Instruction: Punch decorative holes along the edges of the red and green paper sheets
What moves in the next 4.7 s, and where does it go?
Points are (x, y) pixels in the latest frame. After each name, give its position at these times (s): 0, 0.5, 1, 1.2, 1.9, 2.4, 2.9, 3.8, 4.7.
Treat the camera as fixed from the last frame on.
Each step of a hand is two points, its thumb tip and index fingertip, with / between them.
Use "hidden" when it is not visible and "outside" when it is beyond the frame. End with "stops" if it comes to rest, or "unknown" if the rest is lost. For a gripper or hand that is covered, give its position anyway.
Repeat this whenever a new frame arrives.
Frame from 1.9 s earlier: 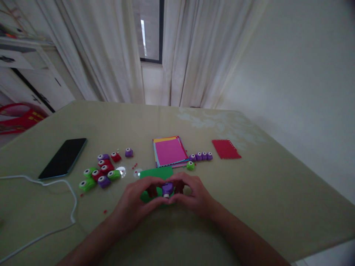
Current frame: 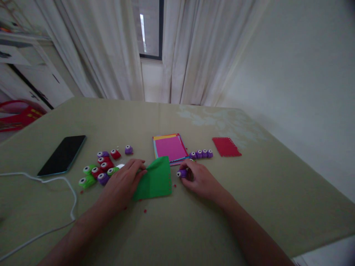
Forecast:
green paper sheet: (154, 180) (167, 203) (164, 198) (161, 191) (159, 180) stops
purple craft punch: (182, 174) (180, 171) (181, 171) (181, 170) (181, 166) (179, 169) (179, 170) (177, 173) (175, 174)
left hand: (144, 169)/(145, 172) (147, 169)/(147, 168) (155, 187)/(152, 181) (153, 180)/(151, 184) (153, 170)/(146, 155) (152, 171)/(150, 167) (152, 171)/(151, 167) (155, 172)/(151, 171) (156, 173)/(152, 171)
right hand: (185, 179)/(181, 172) (180, 176)/(176, 168) (181, 175)/(178, 169) (180, 173)/(177, 166) (181, 170)/(178, 163) (181, 172)/(177, 165) (180, 173)/(176, 166) (177, 175)/(173, 168) (176, 175)/(172, 170)

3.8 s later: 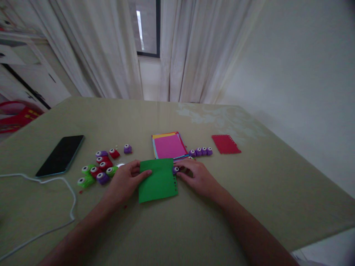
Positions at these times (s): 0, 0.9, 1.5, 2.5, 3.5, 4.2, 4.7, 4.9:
right hand: (177, 173)/(172, 166) (175, 173)/(171, 168) (175, 174)/(171, 169) (175, 174)/(171, 169) (172, 171)/(176, 173) (173, 171)/(181, 177) (173, 172)/(184, 176) (174, 168)/(186, 176)

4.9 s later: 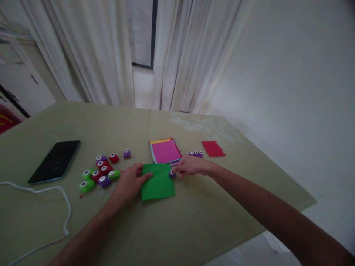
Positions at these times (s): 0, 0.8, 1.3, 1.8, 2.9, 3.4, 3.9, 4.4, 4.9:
green paper sheet: (157, 181) (159, 183) (162, 182) (161, 178) (169, 165) (159, 182) (161, 180) (156, 184) (155, 179)
purple craft punch: (172, 174) (179, 169) (187, 161) hidden hidden (189, 158) stops
purple craft punch: (127, 154) (127, 154) (127, 154) (127, 154) (141, 168) (160, 177) (167, 181) (176, 169) (176, 169)
left hand: (155, 173)/(150, 173) (157, 173)/(151, 175) (159, 172)/(155, 170) (157, 170)/(153, 168) (143, 167)/(146, 162) (165, 177)/(162, 175) (163, 176)/(163, 179) (152, 178)/(147, 172) (153, 171)/(147, 163)
right hand: (171, 169)/(182, 176) (177, 170)/(177, 166) (185, 161)/(186, 161) (183, 154)/(178, 158) (179, 159)/(178, 160) (170, 168)/(169, 159) (165, 184)/(161, 174) (175, 170)/(173, 167) (176, 170)/(172, 166)

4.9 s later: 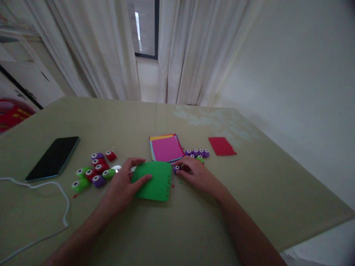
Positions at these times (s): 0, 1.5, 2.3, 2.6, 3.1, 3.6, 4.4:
purple craft punch: (177, 169) (174, 172) (174, 172) (175, 172) (175, 172) (173, 173) (171, 173)
left hand: (150, 172)/(144, 162) (146, 166)/(146, 165) stops
right hand: (176, 171)/(173, 166) (175, 175)/(172, 169) (176, 176)/(171, 170) (176, 174)/(172, 169) (175, 176)/(172, 170) (175, 176)/(171, 171) (170, 175)/(168, 171)

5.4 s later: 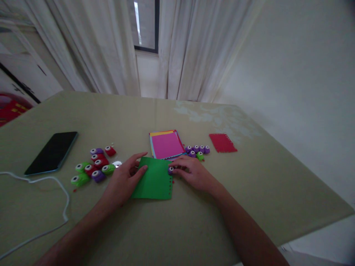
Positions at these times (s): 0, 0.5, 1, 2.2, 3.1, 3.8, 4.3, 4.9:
right hand: (171, 170)/(167, 168) (171, 171)/(167, 168) (171, 171)/(167, 168) (170, 163)/(174, 166) (171, 167)/(174, 169) (171, 168)/(173, 169) (171, 169)/(175, 170) (171, 169)/(180, 172)

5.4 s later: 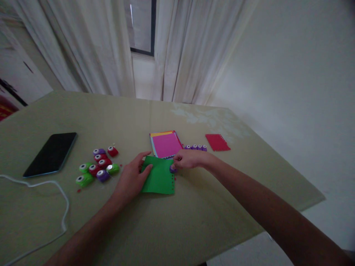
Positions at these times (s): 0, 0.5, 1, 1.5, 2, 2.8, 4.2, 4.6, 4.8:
green paper sheet: (158, 175) (158, 176) (159, 174) (163, 175) (162, 173) (161, 169) (168, 184) stops
purple craft punch: (173, 168) (175, 168) (181, 166) (190, 157) hidden hidden (192, 157) stops
green craft punch: (113, 169) (113, 169) (113, 169) hidden hidden hidden (132, 169) (164, 175) (162, 174)
left hand: (153, 164)/(151, 152) (153, 164)/(150, 152) (154, 163)/(148, 152) (155, 163)/(144, 150) (153, 161)/(145, 150) (150, 160)/(143, 155) (136, 168)/(138, 167) (160, 179)/(168, 171) (159, 178)/(167, 168)
right hand: (172, 169)/(181, 168) (173, 162)/(181, 166) (182, 168)/(182, 164) (188, 158)/(191, 157) (188, 153)/(181, 167) (175, 161)/(178, 165) (168, 169)/(167, 161) (156, 185)/(156, 170) (158, 182)/(156, 170)

